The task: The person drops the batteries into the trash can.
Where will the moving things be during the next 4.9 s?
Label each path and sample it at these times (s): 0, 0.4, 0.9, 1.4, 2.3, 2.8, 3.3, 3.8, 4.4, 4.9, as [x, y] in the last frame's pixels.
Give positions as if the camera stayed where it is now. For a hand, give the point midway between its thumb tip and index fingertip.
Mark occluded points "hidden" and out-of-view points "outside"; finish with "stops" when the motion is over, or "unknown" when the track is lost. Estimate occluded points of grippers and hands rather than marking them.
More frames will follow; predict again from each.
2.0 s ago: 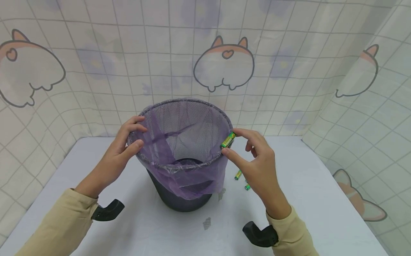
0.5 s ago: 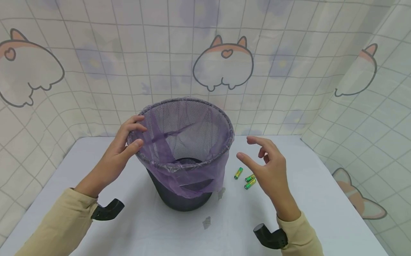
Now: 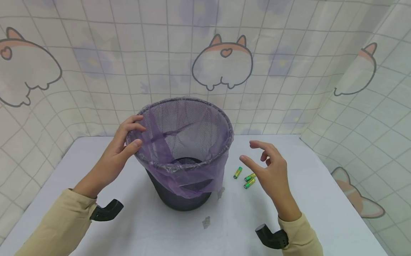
right hand: [244, 150] [246, 152] [246, 152] [245, 155] [245, 160] [244, 161] [243, 162] [243, 163] [242, 165] [241, 167]

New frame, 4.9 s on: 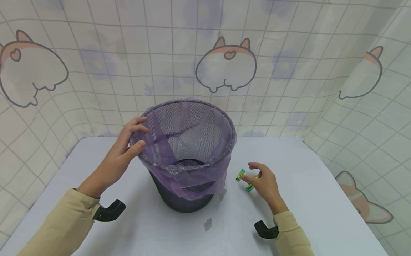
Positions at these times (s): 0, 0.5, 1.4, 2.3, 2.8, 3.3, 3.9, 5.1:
green and yellow battery: [240, 175] [240, 175] [240, 175] [240, 175] [241, 175] [243, 174] [245, 172] [246, 167]

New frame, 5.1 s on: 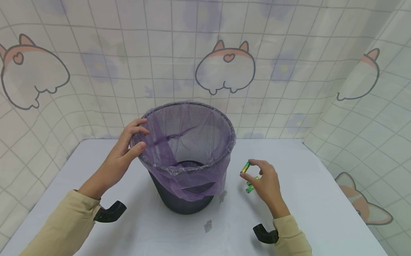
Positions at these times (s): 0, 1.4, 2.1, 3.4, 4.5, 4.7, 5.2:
green and yellow battery: [245, 168] [244, 158] [245, 154] [241, 146] [232, 139] [231, 139] hidden
right hand: [243, 167] [243, 158] [242, 155] [240, 146] [231, 140] stops

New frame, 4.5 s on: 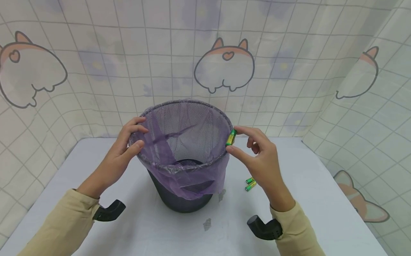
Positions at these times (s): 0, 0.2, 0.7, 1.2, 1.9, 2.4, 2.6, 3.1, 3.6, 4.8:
right hand: [230, 139] [228, 139] [231, 140] [239, 143] [244, 147] [246, 150] [248, 151] [250, 154] [252, 157] [252, 165]

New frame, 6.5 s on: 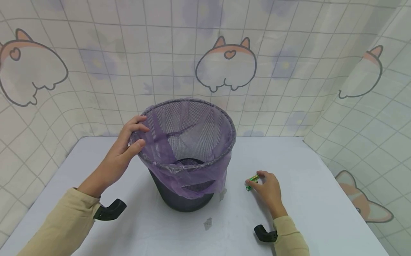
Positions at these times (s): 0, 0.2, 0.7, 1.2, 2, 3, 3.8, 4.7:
green and yellow battery: [253, 178] [253, 178] [253, 178] [253, 177] [255, 171] [255, 165] [255, 159] [254, 153]
right hand: [251, 175] [251, 175] [251, 175] [251, 174] [251, 169] [252, 162] [252, 157] [251, 152]

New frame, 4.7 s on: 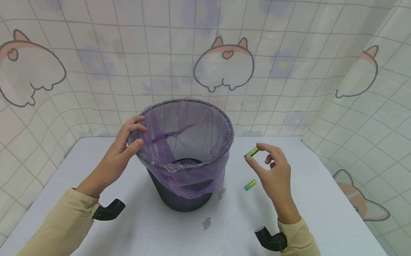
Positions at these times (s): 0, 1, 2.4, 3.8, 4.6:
green and yellow battery: [252, 152] [246, 146] [227, 140] hidden hidden
right hand: [249, 151] [244, 145] [227, 139] [250, 151] [252, 157]

